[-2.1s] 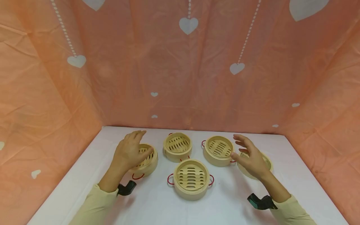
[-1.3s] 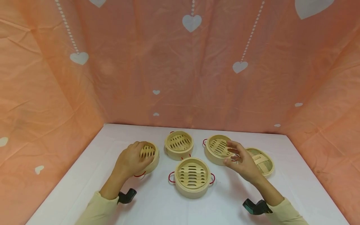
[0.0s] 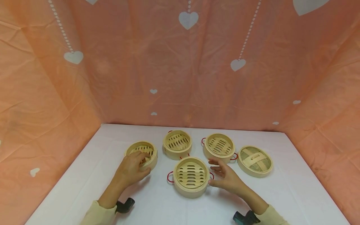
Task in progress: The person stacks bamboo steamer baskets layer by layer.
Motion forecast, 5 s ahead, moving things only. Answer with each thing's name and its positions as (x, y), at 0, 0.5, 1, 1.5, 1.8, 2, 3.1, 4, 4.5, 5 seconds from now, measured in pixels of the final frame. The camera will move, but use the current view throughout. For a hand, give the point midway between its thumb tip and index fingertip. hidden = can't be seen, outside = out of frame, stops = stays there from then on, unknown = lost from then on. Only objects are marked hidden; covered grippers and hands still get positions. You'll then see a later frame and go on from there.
bamboo steamer basket with red handles: (141, 156) (141, 156) (141, 156) (141, 155) (142, 152) (144, 151) (159, 149) (177, 160) (183, 163) (185, 164)
left hand: (147, 164) (145, 163) (145, 163) (145, 163) (146, 161) (146, 160) (157, 163) (172, 174) (177, 178) (180, 180)

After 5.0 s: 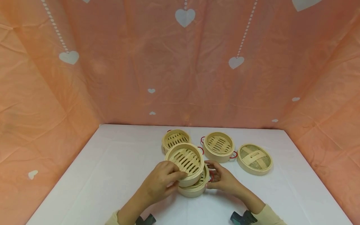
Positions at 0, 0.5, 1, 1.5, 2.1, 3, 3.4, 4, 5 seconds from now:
bamboo steamer basket with red handles: (184, 164) (186, 165) (188, 167) (190, 168) stops
left hand: (180, 180) (181, 181) (183, 181) (184, 182) (185, 183) (175, 167) (166, 154) (166, 148) (170, 150)
right hand: (202, 174) (202, 174) (202, 174) (202, 174) (203, 174) (207, 170) (206, 164) (201, 165) (200, 166)

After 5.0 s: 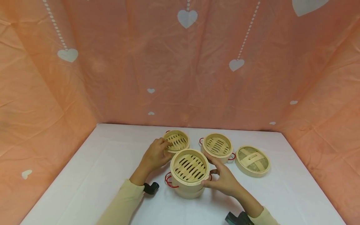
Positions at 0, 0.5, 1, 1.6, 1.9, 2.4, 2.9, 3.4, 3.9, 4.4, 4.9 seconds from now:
bamboo steamer basket with red handles: (176, 143) (176, 143) (176, 143) (175, 143) (173, 143) (169, 141) (168, 138) (165, 133) (166, 133) (167, 136) (169, 140)
left hand: (169, 150) (173, 153) (174, 153) (173, 152) (172, 151) (166, 149) (165, 147) (163, 144) (162, 145) (160, 148) (161, 153)

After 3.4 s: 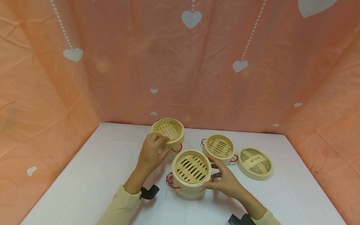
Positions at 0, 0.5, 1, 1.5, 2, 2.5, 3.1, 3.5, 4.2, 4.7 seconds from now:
bamboo steamer basket with red handles: (168, 133) (168, 133) (169, 137) (171, 140) (178, 146) (185, 155) (190, 160) (192, 162) stops
left hand: (165, 144) (164, 145) (162, 148) (163, 153) (168, 159) (173, 167) (177, 173) (178, 175) (179, 174) (181, 175)

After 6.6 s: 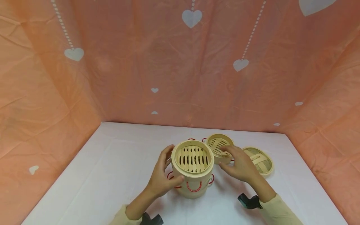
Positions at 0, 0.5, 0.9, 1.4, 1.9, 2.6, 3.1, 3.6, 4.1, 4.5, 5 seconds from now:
bamboo steamer basket with red handles: (219, 148) (219, 148) (220, 148) (220, 148) (220, 148) (219, 146) (220, 141) (220, 132) (220, 128) (212, 132) (201, 140)
right hand: (218, 156) (213, 153) (211, 154) (211, 156) (214, 155) (216, 152) (219, 147) (221, 139) (222, 138) (216, 144) (206, 153)

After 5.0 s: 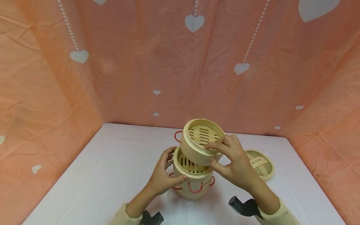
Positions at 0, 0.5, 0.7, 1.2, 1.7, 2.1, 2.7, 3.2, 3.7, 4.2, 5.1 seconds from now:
bamboo steamer basket with red handles: (202, 141) (197, 147) (197, 151) stops
left hand: (180, 161) (180, 161) (180, 162) (180, 161) (180, 161) (180, 161) (180, 160) (180, 160) (176, 150) (177, 146) (182, 148)
right hand: (207, 155) (202, 161) (201, 163) (199, 165) (198, 166) (198, 166) (198, 167) (198, 166) (208, 156) (221, 152) (234, 156)

